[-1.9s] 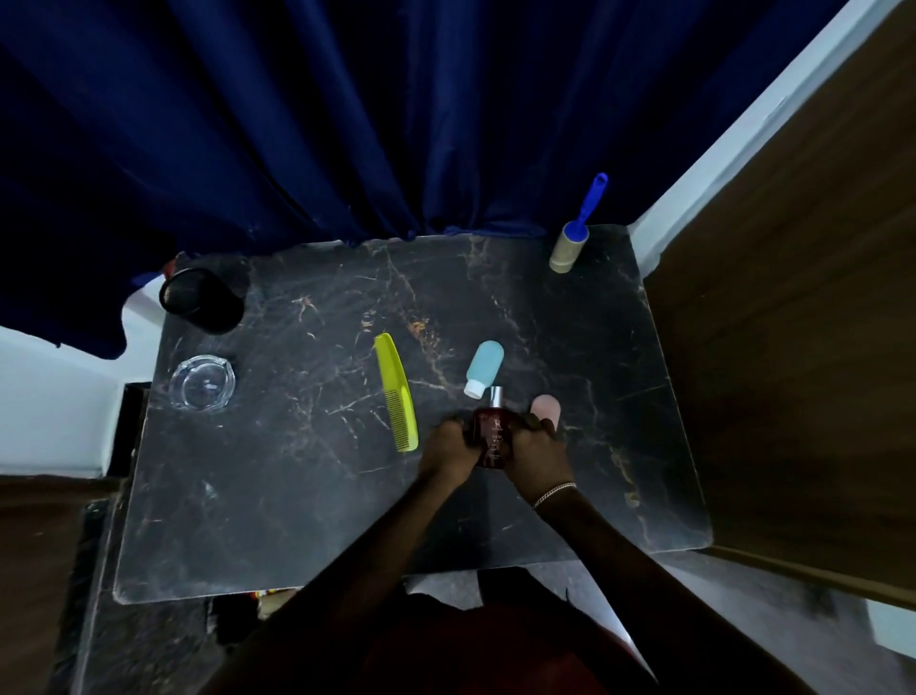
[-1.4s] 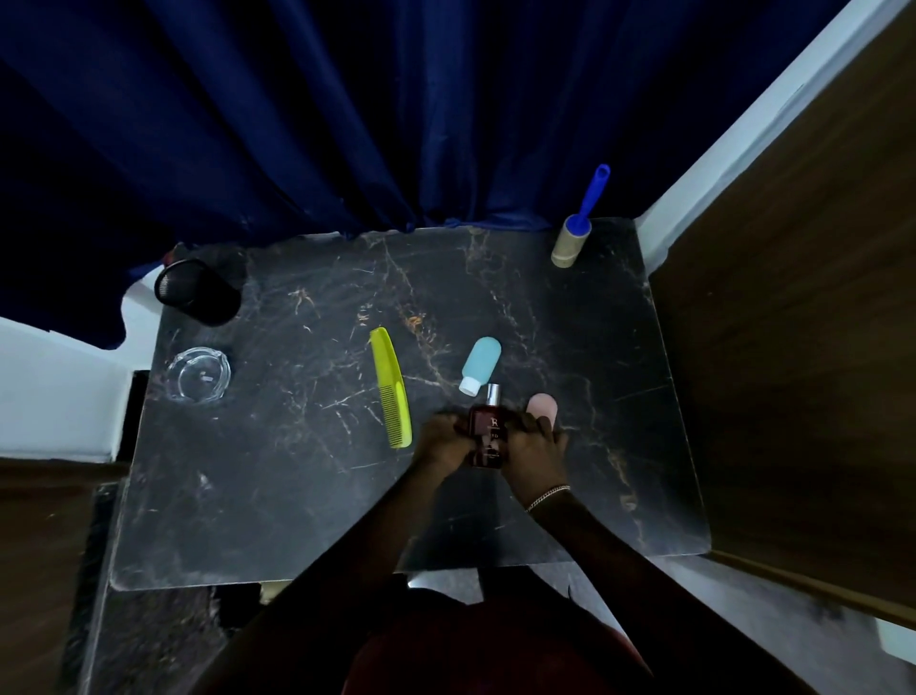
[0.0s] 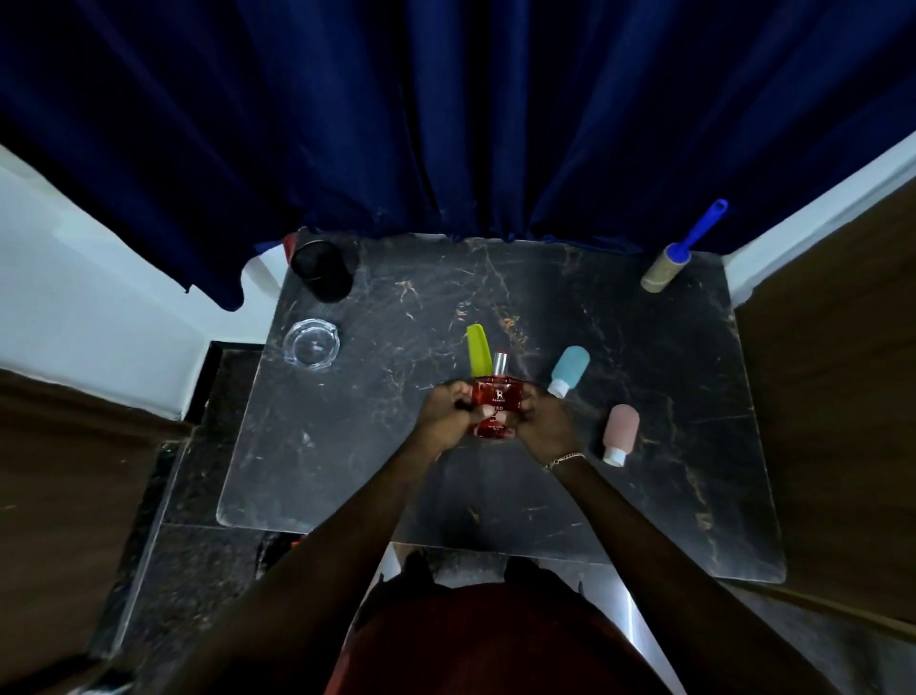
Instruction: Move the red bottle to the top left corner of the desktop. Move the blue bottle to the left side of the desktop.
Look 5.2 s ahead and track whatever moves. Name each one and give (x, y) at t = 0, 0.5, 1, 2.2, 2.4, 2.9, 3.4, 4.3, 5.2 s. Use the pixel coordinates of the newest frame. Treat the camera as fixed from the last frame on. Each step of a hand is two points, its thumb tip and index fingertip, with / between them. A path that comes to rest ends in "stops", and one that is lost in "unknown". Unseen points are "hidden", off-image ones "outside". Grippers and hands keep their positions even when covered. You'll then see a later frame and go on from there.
red perfume bottle: (495, 403) (433, 366) (396, 309) (388, 266) stops
light blue squeeze bottle: (568, 370) (568, 370) (568, 370) (568, 370) (568, 370) (568, 370) (568, 370) (571, 367) (552, 351)
left hand: (489, 414)/(480, 402) (423, 383)/(412, 368) (379, 324)/(376, 314) (379, 282)/(374, 259) (376, 283)/(373, 262) (369, 302)/(371, 279) (411, 341)/(404, 311) (558, 363)/(552, 355) (543, 359)/(542, 359)
right hand: (498, 417)/(505, 387) (446, 377)/(447, 354) (406, 322)/(400, 288) (400, 281)/(398, 246) (400, 287)/(401, 244) (404, 288)/(415, 246) (443, 343)/(465, 310) (581, 372)/(590, 373) (546, 364)/(564, 354)

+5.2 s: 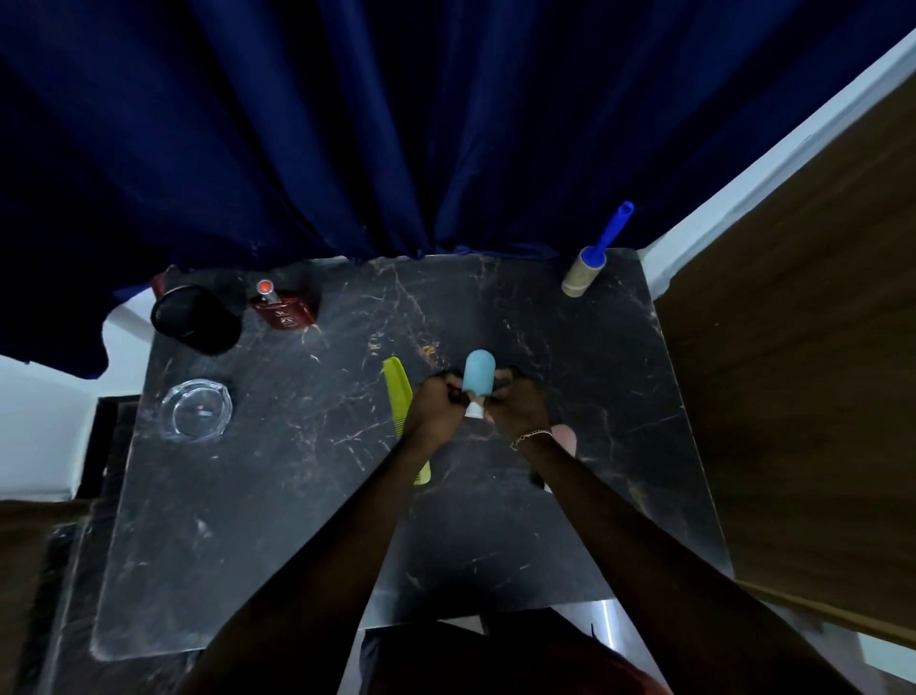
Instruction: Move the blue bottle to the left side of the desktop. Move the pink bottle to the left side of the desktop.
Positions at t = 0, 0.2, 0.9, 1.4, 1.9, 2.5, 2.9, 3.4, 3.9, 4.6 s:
light blue squeeze bottle: (478, 378) (444, 375) (319, 367) (288, 350) (282, 353) stops
pink squeeze bottle: (561, 449) (561, 449) (561, 449) (561, 449) (561, 449) (561, 449) (561, 449) (561, 449) (558, 456) (533, 447)
left hand: (468, 392)/(467, 392) (434, 391)/(432, 389) (302, 394)/(299, 384) (273, 378)/(270, 356) (274, 383)/(266, 357) (280, 387)/(260, 345) (285, 382)/(257, 333) (424, 411)/(416, 363) (537, 444)/(531, 431) (527, 452)/(523, 447)
right hand: (472, 399)/(491, 382) (439, 397)/(458, 374) (316, 394)/(329, 368) (293, 367)/(302, 344) (284, 365)/(295, 328) (295, 377)/(300, 335) (316, 389)/(331, 344) (437, 414)/(451, 371) (557, 454)/(569, 422) (540, 454)/(543, 435)

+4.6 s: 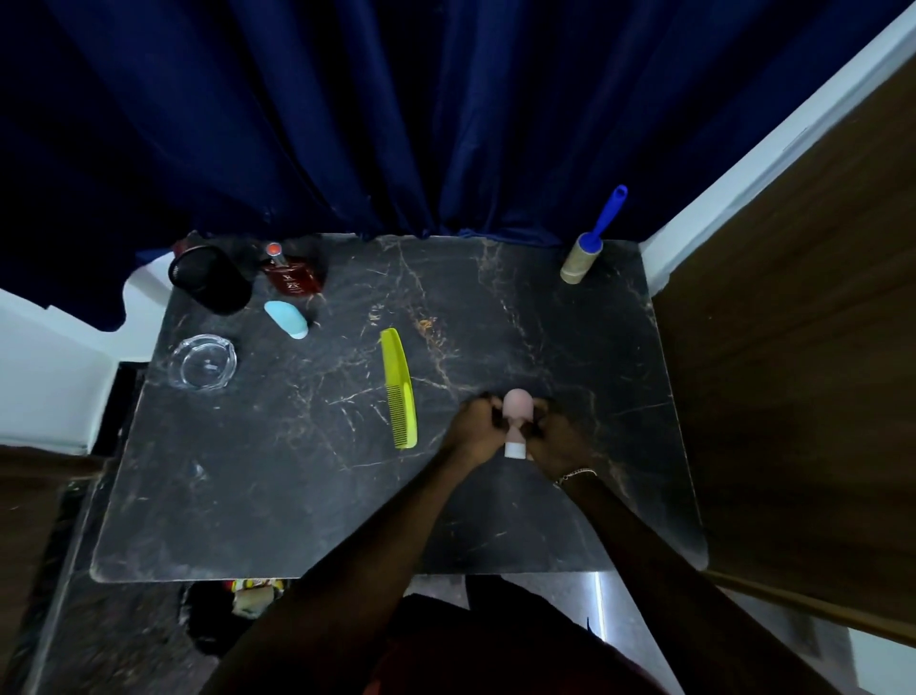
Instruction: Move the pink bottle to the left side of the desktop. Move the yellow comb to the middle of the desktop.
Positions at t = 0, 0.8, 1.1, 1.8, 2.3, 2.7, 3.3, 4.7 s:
pink squeeze bottle: (517, 420) (341, 378) (291, 365) (271, 358) stops
yellow comb: (399, 388) (399, 388) (399, 388) (399, 388) (399, 388) (399, 388) (398, 388) (377, 342)
left hand: (509, 422)/(507, 418) (317, 386)/(320, 375) (267, 373)/(265, 365) (251, 367)/(250, 353) (256, 370)/(249, 342) (275, 356)/(254, 315) (390, 400)/(376, 388) (361, 350)/(359, 353)
right hand: (522, 425)/(528, 409) (349, 394)/(352, 385) (291, 378)/(302, 368) (274, 366)/(280, 349) (280, 369)/(285, 349) (314, 372)/(324, 343) (408, 404)/(422, 391) (382, 352)/(382, 351)

